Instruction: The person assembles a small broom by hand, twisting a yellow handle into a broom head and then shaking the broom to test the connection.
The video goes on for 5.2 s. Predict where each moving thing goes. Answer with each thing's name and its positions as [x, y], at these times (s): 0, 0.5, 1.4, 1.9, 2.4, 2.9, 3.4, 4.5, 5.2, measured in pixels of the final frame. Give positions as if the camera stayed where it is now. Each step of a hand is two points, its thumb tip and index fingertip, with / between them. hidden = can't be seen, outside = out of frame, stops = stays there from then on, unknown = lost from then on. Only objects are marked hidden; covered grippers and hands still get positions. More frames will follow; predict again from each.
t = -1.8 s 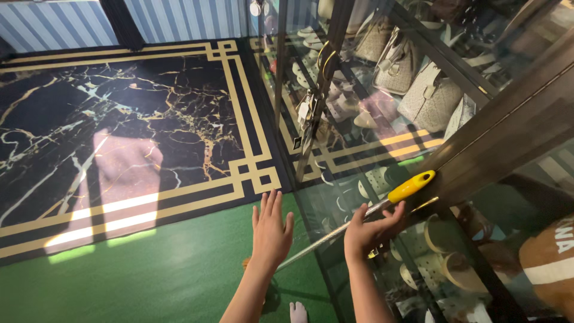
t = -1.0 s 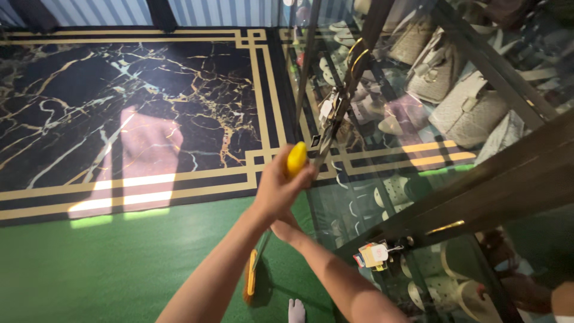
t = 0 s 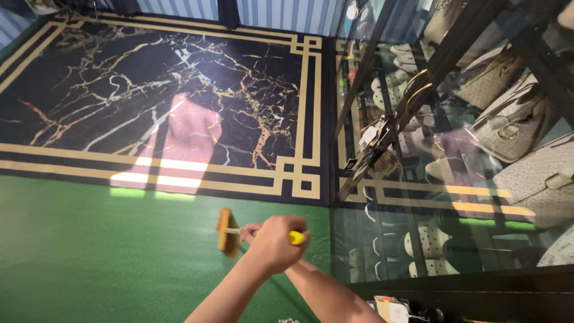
broom with yellow handle: [255, 233] [287, 207] [241, 192] [280, 165] [240, 149] [277, 143] [241, 143] [257, 128] [261, 142]
left hand: [308, 234]/[299, 235] [305, 205]/[297, 214] [304, 177]/[294, 182] [271, 160]/[265, 167] [277, 124]/[265, 130] [261, 138]/[259, 149] [261, 112]/[253, 124] [286, 99]/[277, 112] [259, 119]/[260, 127]
right hand: [240, 234]/[240, 234] [275, 211]/[273, 205] [226, 202]/[226, 200] [277, 174]/[280, 173] [241, 147]/[235, 151] [275, 159]/[278, 153] [232, 145]/[224, 145] [248, 135]/[246, 140] [255, 148]/[249, 149]

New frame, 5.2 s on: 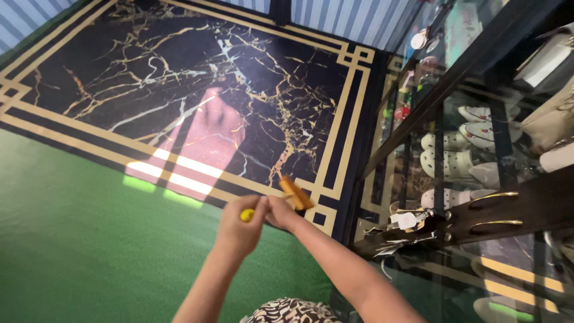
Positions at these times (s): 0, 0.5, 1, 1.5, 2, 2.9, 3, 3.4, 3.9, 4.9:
broom with yellow handle: [269, 205] [262, 189] [258, 185] [274, 158] [277, 148] [304, 129] [294, 124] [309, 101] [310, 116] [312, 93]
left hand: [265, 201]/[265, 208] [276, 182]/[268, 190] [267, 168]/[263, 179] [285, 148]/[275, 159] [297, 117]/[292, 127] [318, 101]/[313, 109] [316, 95]/[310, 106] [348, 73]/[337, 87] [323, 89]/[316, 100] [319, 61]/[312, 71]
right hand: [264, 196]/[257, 197] [257, 191]/[254, 187] [243, 189]/[236, 186] [268, 155]/[265, 158] [268, 158]/[263, 159] [292, 142]/[287, 142] [284, 136]/[277, 136] [311, 105]/[298, 109] [297, 126]/[295, 128] [305, 108]/[306, 111]

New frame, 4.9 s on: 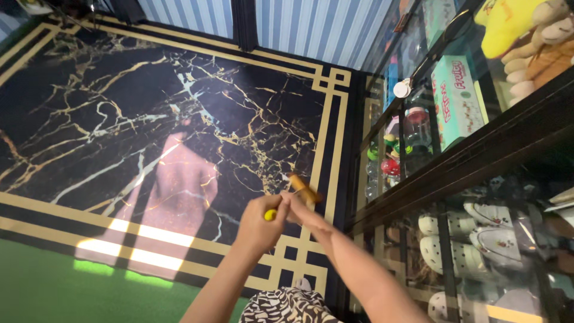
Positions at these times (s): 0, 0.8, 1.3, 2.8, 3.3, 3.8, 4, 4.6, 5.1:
broom with yellow handle: [285, 204] [310, 166] [290, 163] [281, 107] [259, 108] [288, 55] [301, 77] [266, 45] [298, 83]
left hand: [288, 200]/[279, 210] [320, 161]/[313, 173] [324, 142]/[318, 151] [273, 81]/[273, 93] [259, 77]/[257, 92] [286, 25]/[278, 23] [287, 50]/[280, 52] outside [277, 59]/[281, 64]
right hand: [279, 201]/[281, 203] [300, 176]/[304, 175] [278, 177]/[272, 176] [274, 120]/[279, 120] [252, 123]/[251, 122] [284, 75]/[286, 79] [294, 92]/[297, 93] [260, 74]/[262, 79] [286, 99]/[290, 101]

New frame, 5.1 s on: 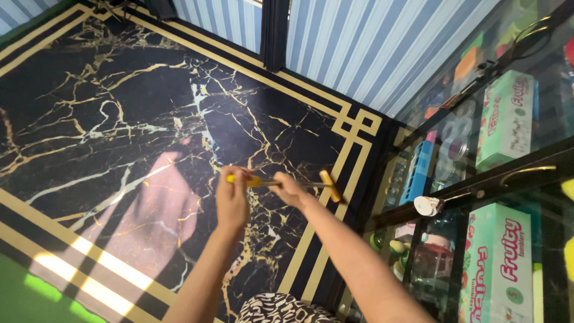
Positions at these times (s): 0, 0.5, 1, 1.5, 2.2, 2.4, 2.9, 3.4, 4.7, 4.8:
broom with yellow handle: [278, 183] [247, 173] [301, 177] [263, 133] [293, 129] [277, 98] [326, 101] [289, 98] [295, 61] [294, 56]
left hand: [240, 170]/[246, 174] [264, 148]/[255, 154] [284, 165]/[282, 182] [291, 91]/[280, 111] [290, 100]/[289, 119] [303, 57]/[294, 75] [323, 75]/[320, 95] [308, 55]/[301, 74] [326, 9]/[318, 26] [325, 4]/[315, 25]
right hand: [267, 186]/[272, 187] [231, 175]/[230, 162] [291, 183]/[298, 183] [236, 145]/[237, 144] [280, 139]/[282, 144] [258, 119]/[259, 113] [312, 112]/[320, 116] [268, 115]/[269, 119] [269, 84]/[267, 84] [270, 76]/[267, 78]

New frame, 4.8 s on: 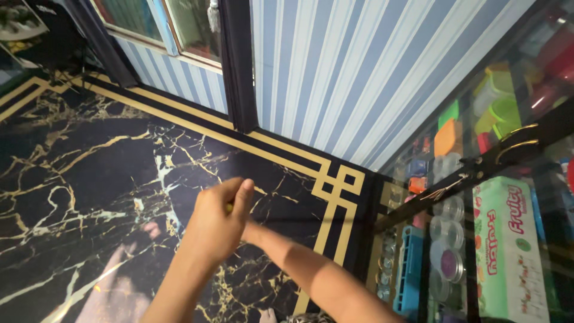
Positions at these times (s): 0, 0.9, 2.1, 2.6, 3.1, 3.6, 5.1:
broom with yellow handle: [230, 209] [257, 185] [231, 179] [266, 192] [177, 217] [229, 219] [142, 235]
left hand: [249, 183]/[239, 205] [268, 149]/[264, 165] [265, 139]/[262, 154] [249, 181]/[251, 199] [199, 184]/[195, 208] [193, 210]/[194, 232] [169, 212]/[168, 223]
right hand: [211, 211]/[209, 211] [232, 198]/[235, 197] [211, 190]/[209, 197] [261, 203]/[267, 197] [168, 223]/[158, 232] [225, 230]/[236, 226] [145, 230]/[127, 238]

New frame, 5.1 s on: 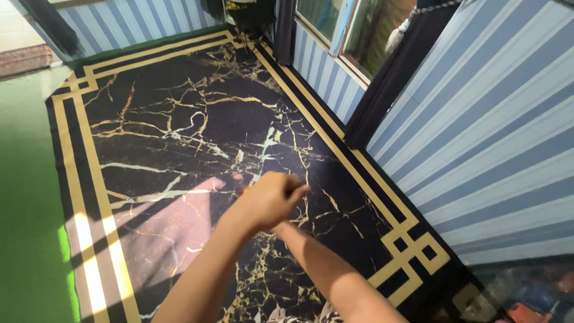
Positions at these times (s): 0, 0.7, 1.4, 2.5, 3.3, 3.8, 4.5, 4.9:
broom with yellow handle: [265, 190] [364, 186] [354, 144] [349, 132] [305, 118] [331, 120] [304, 80] [331, 101]
left hand: [309, 189]/[299, 196] [353, 166]/[349, 181] [396, 117]/[380, 137] [389, 106]/[378, 122] [344, 66]/[335, 78] [325, 97]/[324, 112] [343, 45]/[334, 60] [331, 75]/[331, 89]
right hand: [260, 185]/[244, 183] [349, 194]/[353, 193] [328, 156]/[328, 159] [324, 144]/[325, 145] [273, 120]/[268, 117] [321, 131]/[323, 136] [287, 91]/[278, 100] [320, 110]/[321, 113]

